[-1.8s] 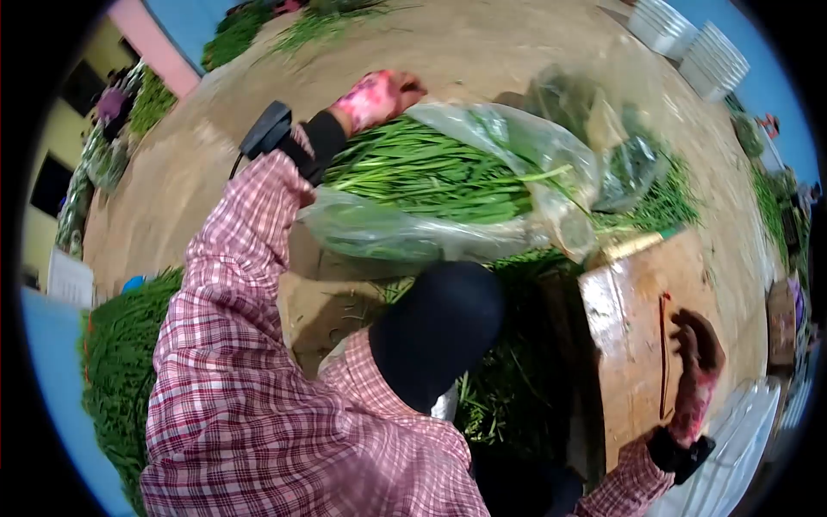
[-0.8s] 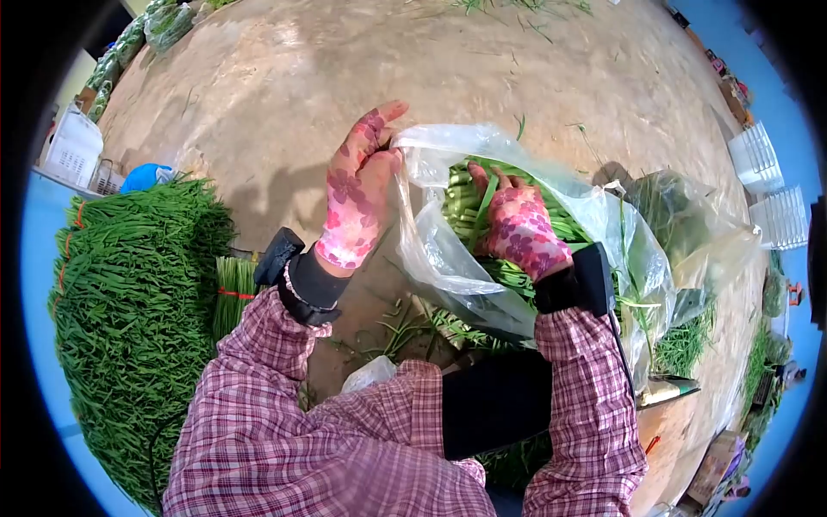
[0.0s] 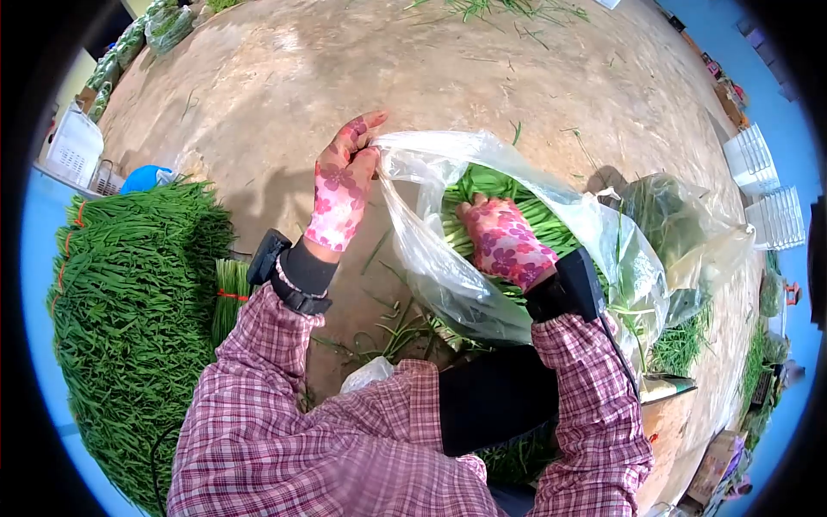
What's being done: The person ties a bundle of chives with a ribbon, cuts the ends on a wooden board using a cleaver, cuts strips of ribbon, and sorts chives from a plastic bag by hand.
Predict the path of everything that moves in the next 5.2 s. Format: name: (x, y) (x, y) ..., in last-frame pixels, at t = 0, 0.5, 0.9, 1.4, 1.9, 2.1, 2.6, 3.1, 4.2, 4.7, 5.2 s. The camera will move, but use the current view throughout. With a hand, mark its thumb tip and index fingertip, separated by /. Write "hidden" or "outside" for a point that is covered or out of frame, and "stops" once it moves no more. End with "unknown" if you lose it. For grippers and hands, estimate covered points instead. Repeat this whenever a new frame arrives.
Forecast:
clear plastic bag of chives: (519, 243) (538, 255) stops
bunch of chives: (532, 233) (559, 229) (562, 234) (560, 228) (763, 291) (781, 373) (632, 477) (704, 508) (654, 452) (649, 450) (640, 445)
left hand: (373, 155)/(382, 118) (518, 217)/(513, 185) (535, 224)/(531, 185) (523, 282)/(514, 211) (510, 295)/(507, 224) (574, 314)/(577, 248) (624, 462)/(623, 479) outside/(689, 503) (653, 463)/(685, 435) (652, 460)/(680, 435) (642, 452)/(655, 449)
right hand: (475, 236)/(463, 211) (540, 227)/(549, 183) (541, 221)/(556, 183) (544, 217)/(559, 182) unknown

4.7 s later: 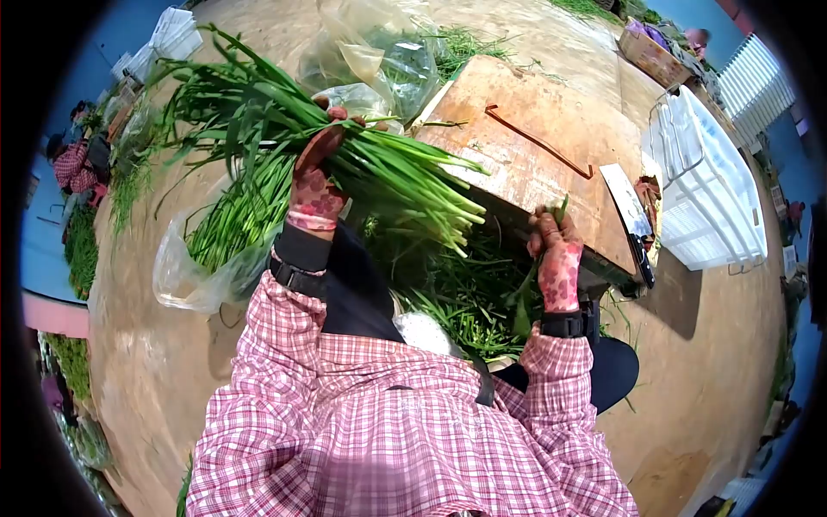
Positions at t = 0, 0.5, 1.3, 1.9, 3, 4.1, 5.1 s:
bunch of chives: (323, 140) (362, 141) (342, 125) (309, 115) (283, 109) (336, 119) (321, 135)
left hand: (332, 134)/(327, 100) (374, 136)/(382, 119) (365, 134)/(367, 113) (323, 100)/(330, 89) (290, 90)/(294, 78) (304, 106)/(305, 83) (317, 137)/(316, 94)
right hand: (542, 214)/(537, 209) (478, 240)/(473, 224) (483, 201)/(482, 185) (511, 244)/(515, 224) (468, 218)/(465, 217) (502, 205)/(497, 189) (517, 186)/(513, 178)

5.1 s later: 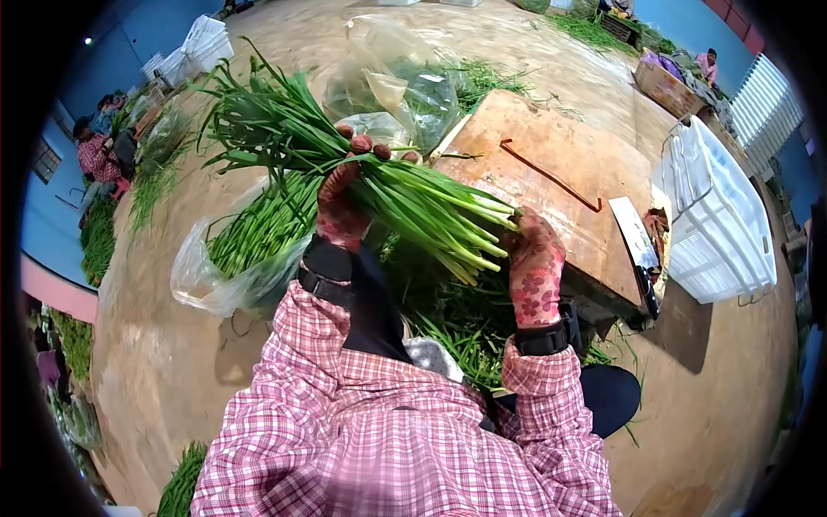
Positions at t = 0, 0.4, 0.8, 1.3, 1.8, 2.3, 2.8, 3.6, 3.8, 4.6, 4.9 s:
bunch of chives: (351, 165) (373, 147) (419, 160) (460, 190) (446, 178) (416, 177) (415, 171) (428, 163) (424, 165) (419, 166) (417, 171)
left hand: (348, 167)/(348, 127) (386, 153)/(390, 133) (448, 205)/(454, 175) (451, 202)/(493, 214) (477, 191)/(497, 193) (445, 176)/(462, 179) (451, 182)/(462, 182) (431, 150)/(460, 152) (430, 153)/(458, 156) (452, 169)/(460, 176) (432, 161)/(443, 157)
right hand: (527, 221)/(524, 213) (458, 271)/(513, 197) (454, 280)/(458, 250) (499, 268)/(476, 261) (513, 242)/(522, 240) (572, 272)/(575, 268) (536, 255)/(550, 234) (497, 263)/(508, 222) (528, 235)/(539, 210) (471, 204)/(471, 189) (577, 214)/(574, 209)

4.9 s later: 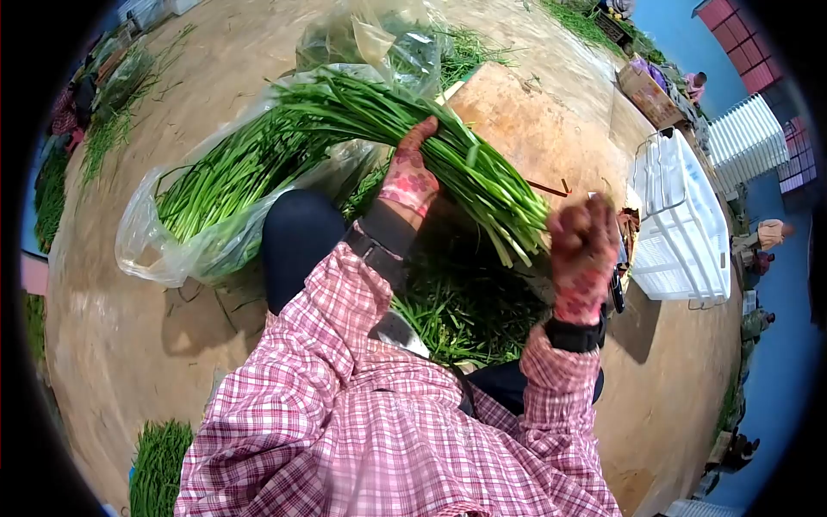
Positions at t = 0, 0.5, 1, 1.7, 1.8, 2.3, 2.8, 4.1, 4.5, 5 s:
bunch of chives: (413, 127) (435, 147) (451, 144) (405, 135) (398, 136) (408, 161) (388, 154) (364, 139) (366, 144) (371, 143)
left hand: (434, 119)/(445, 117) (405, 123)/(429, 118) (431, 121)/(454, 117) (399, 121)/(405, 105) (388, 118)/(391, 102) (405, 154)/(396, 134) (361, 135)/(370, 115) (362, 116)/(369, 109) (360, 121)/(371, 118) (359, 114)/(375, 110)
right hand: (595, 204)/(591, 198) (514, 212)/(520, 201) (517, 220)/(528, 202) (533, 211)/(530, 214) (550, 220)/(546, 221) (540, 216)/(540, 220) (532, 245)/(540, 240) (506, 205)/(505, 204) (488, 227)/(491, 221) (508, 213)/(502, 206)

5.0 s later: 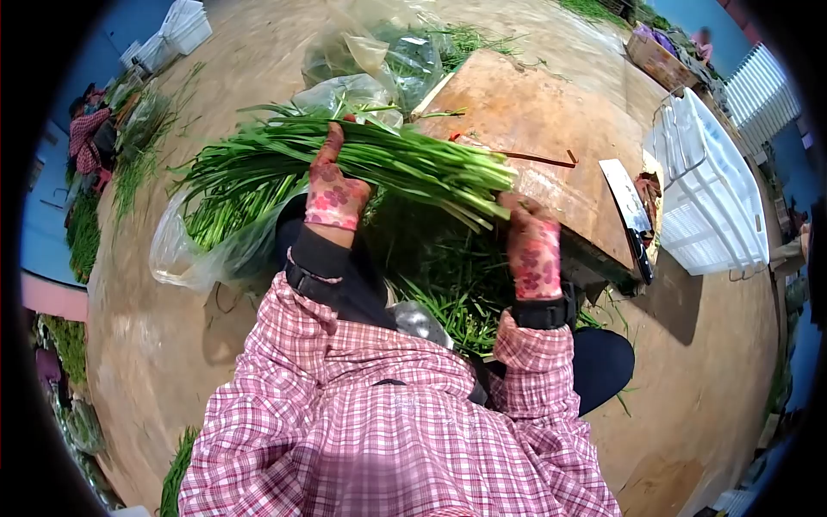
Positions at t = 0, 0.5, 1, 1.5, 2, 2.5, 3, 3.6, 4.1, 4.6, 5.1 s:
bunch of chives: (349, 149) (346, 135) (344, 133) (347, 133) (363, 139) (363, 136) (381, 135) (355, 124) (387, 134) (403, 132) (330, 91)
left hand: (330, 123)/(348, 117) (324, 108)/(346, 99) (321, 109)/(339, 101) (325, 108)/(341, 101) (346, 116)/(368, 108) (346, 111)/(363, 103) (369, 113)/(389, 105) (338, 97)/(354, 90) (361, 109)/(388, 97) (368, 102)/(387, 90) (288, 71)/(314, 55)
right hand: (503, 197)/(498, 191) (476, 190)/(484, 182) (493, 191)/(505, 176) (525, 193)/(519, 178) (503, 184)/(504, 179) (538, 211)/(539, 200) (520, 198)/(522, 181) (542, 236)/(547, 231) (536, 199)/(534, 176) (566, 217)/(569, 202) (558, 218)/(553, 204)

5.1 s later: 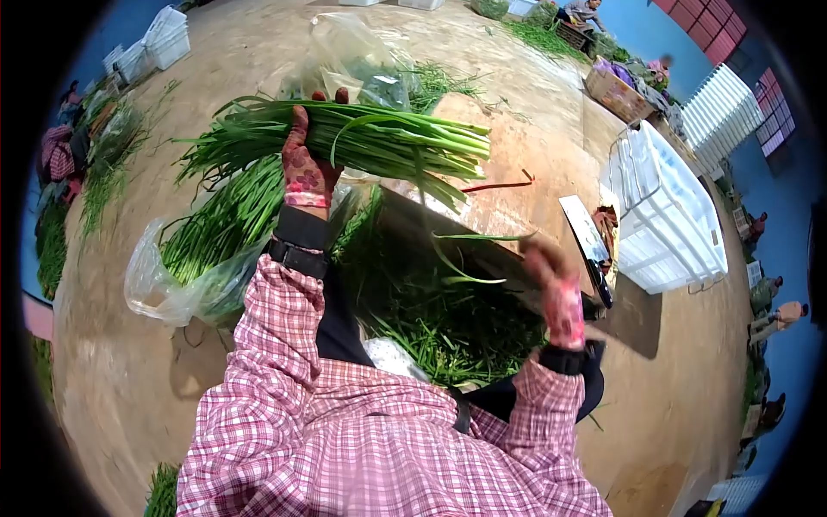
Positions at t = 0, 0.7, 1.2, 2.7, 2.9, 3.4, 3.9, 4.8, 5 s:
bunch of chives: (329, 133) (356, 142) (358, 150) (325, 130) (329, 143) (357, 156) (333, 150) stops
left hand: (292, 108)/(317, 95) (327, 115)/(349, 108) (330, 119)/(353, 111) (268, 115)/(282, 95) (273, 124)/(283, 105) (317, 130)/(326, 112) (285, 124)/(291, 109) (285, 136)/(293, 117) (295, 131)/(306, 113)
right hand: (530, 256)/(525, 244) (519, 191)/(514, 186) (495, 204)/(500, 189) (418, 278)/(416, 274) (485, 225)/(485, 203) (509, 198)/(500, 202) (554, 239)/(548, 246) (495, 246)/(495, 238) (479, 233)/(472, 227)

